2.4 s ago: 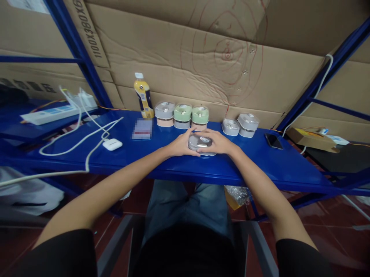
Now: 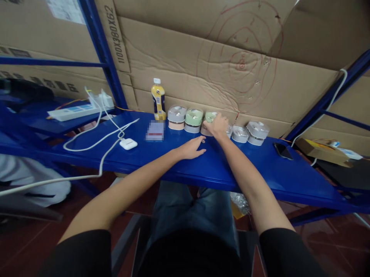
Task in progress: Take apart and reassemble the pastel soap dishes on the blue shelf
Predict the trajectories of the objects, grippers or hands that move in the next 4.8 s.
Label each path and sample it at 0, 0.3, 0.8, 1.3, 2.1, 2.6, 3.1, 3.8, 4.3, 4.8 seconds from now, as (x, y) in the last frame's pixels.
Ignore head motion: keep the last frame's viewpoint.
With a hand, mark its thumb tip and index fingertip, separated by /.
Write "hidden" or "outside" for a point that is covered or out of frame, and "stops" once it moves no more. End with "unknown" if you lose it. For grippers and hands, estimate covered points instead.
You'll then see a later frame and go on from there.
green soap dish: (211, 119) (215, 129) (210, 146) (211, 142) (212, 146) (214, 147) (222, 132) (243, 125) stops
peach soap dish: (206, 132) (206, 132) (206, 132) (206, 132) (206, 132) (206, 132) (206, 132) (206, 132) (211, 132) (217, 147)
left hand: (206, 151)/(207, 140) (208, 141)/(201, 126) (209, 158)/(209, 133) (205, 147)/(206, 143) (210, 152)/(209, 133) (211, 159)/(213, 134) (207, 145)/(201, 122) (204, 143)/(203, 129) (203, 142)/(202, 130) (207, 156)/(204, 128)
right hand: (207, 122)/(219, 117) (219, 135)/(220, 123) (206, 155)/(207, 134) (227, 142)/(229, 134) (217, 147)/(217, 132) (208, 153)/(206, 137) (221, 142)/(225, 124) (227, 124)/(235, 116) (203, 141)/(206, 131) (203, 153)/(204, 134)

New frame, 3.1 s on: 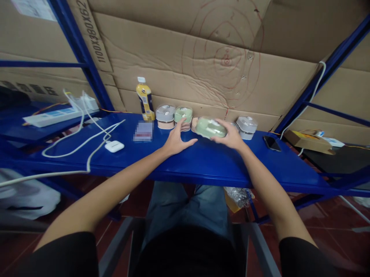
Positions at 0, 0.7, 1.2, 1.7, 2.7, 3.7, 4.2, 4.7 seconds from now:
green soap dish: (210, 129) (232, 120) stops
peach soap dish: (195, 124) (195, 124) (196, 129) (198, 143) (199, 140) (202, 144) (203, 143) (197, 131)
left hand: (197, 142)/(189, 120) (195, 141)/(193, 126) (194, 139)/(192, 128) (197, 153)/(194, 126) (195, 143)/(195, 140) (200, 157)/(198, 130) (194, 149)/(194, 131) (184, 130)/(180, 123)
right hand: (211, 138)/(214, 120) (217, 121)/(225, 113) (194, 139)/(196, 129) (193, 150)/(194, 132) (216, 140)/(219, 130) (200, 152)/(196, 135) (205, 155)/(201, 134) (196, 138)/(200, 128)

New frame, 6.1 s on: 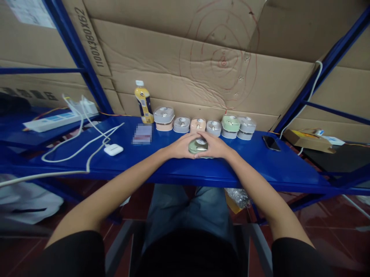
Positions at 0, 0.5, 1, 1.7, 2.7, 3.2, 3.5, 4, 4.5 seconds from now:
green soap dish: (199, 145) (202, 146) (192, 137) (203, 146) (216, 119) stops
gray soap dish: (182, 125) (182, 125) (182, 125) (182, 125) (182, 125) (183, 124) (182, 129) (206, 147) (205, 147)
left hand: (200, 158)/(205, 136) (199, 155)/(202, 147) (189, 142)/(188, 138) (203, 159)/(203, 132) (221, 122)/(208, 113) (190, 122)/(189, 120) (191, 136)/(187, 130) (204, 160)/(206, 138) (203, 154)/(206, 146)
right hand: (194, 157)/(193, 132) (215, 138)/(218, 130) (217, 145)/(220, 135) (198, 155)/(195, 138) (239, 118)/(226, 119) (236, 118)/(225, 123) (235, 118)/(226, 125) (200, 156)/(200, 135) (217, 134)/(220, 131)

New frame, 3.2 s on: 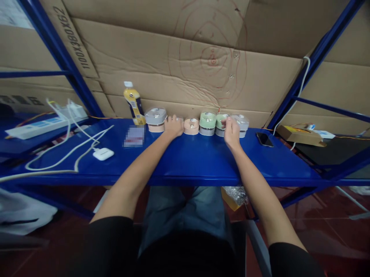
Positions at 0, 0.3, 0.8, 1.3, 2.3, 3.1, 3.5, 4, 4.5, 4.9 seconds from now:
gray soap dish: (175, 125) (174, 129) (197, 147) (197, 147) (197, 144) (198, 147) (181, 128) (174, 123) stops
left hand: (184, 122)/(182, 120) (184, 136)/(181, 130) (198, 160)/(199, 138) (197, 154)/(200, 146) (199, 155)/(196, 132) (201, 160)/(200, 133) (187, 138)/(176, 120) (182, 127)/(168, 119) (174, 126)/(167, 118) (164, 121)/(146, 111)
right hand: (229, 116)/(218, 122) (228, 117)/(219, 124) (194, 156)/(193, 135) (210, 133)/(213, 130) (200, 149)/(197, 132) (196, 155)/(192, 141) (215, 123)/(208, 124) (217, 121)/(211, 127) (214, 123)/(211, 133) (212, 124)/(211, 134)

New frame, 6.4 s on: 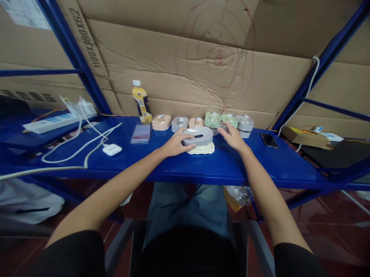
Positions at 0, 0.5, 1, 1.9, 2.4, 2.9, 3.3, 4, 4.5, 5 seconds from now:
gray soap dish: (198, 136) (182, 134) (202, 142) (201, 142) (194, 115) (196, 118) stops
peach soap dish: (161, 122) (161, 122) (161, 122) (161, 122) (161, 122) (158, 122) (162, 118) (203, 141) (201, 146) (198, 136)
left hand: (194, 147)/(195, 139) (182, 141)/(180, 137) (201, 152)/(201, 132) (199, 152)/(198, 128) (200, 120)/(188, 111) (175, 115)/(166, 109) (168, 121)/(155, 115) (201, 151)/(203, 133) (199, 155)/(203, 135) (195, 143)/(196, 141)
right hand: (217, 128)/(219, 124) (213, 144)/(217, 136) (204, 147)/(203, 132) (203, 143)/(201, 129) (225, 119)/(219, 125) (223, 120)/(217, 126) (223, 121)/(218, 128) (201, 153)/(201, 131) (207, 139)/(209, 129) (212, 133)/(216, 125)

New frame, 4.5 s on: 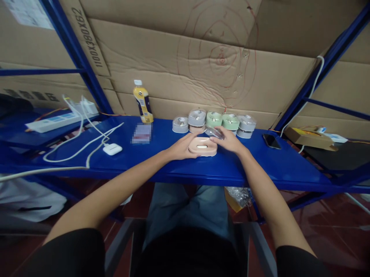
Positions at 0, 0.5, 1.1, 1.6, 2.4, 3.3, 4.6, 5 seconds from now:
peach soap dish: (202, 146) (200, 136) (203, 142) (205, 144) (203, 146) (180, 116) (161, 115) (160, 114)
gray soap dish: (247, 122) (247, 122) (247, 122) (247, 122) (247, 122) (246, 123) hidden (229, 110)
gray soap dish: (245, 134) (245, 134) (245, 134) (245, 134) (245, 134) (244, 134) (227, 129) (227, 129)
left hand: (200, 155)/(204, 135) (196, 143)/(197, 141) (200, 150)/(200, 136) (203, 157)/(201, 128) (204, 159)/(204, 135) (186, 114)/(174, 110) (177, 113)/(170, 104) (204, 130)/(203, 120)
right hand: (208, 140)/(210, 130) (214, 133)/(217, 125) (213, 135)/(217, 125) (202, 153)/(200, 135) (200, 159)/(197, 139) (253, 119)/(250, 119) unknown

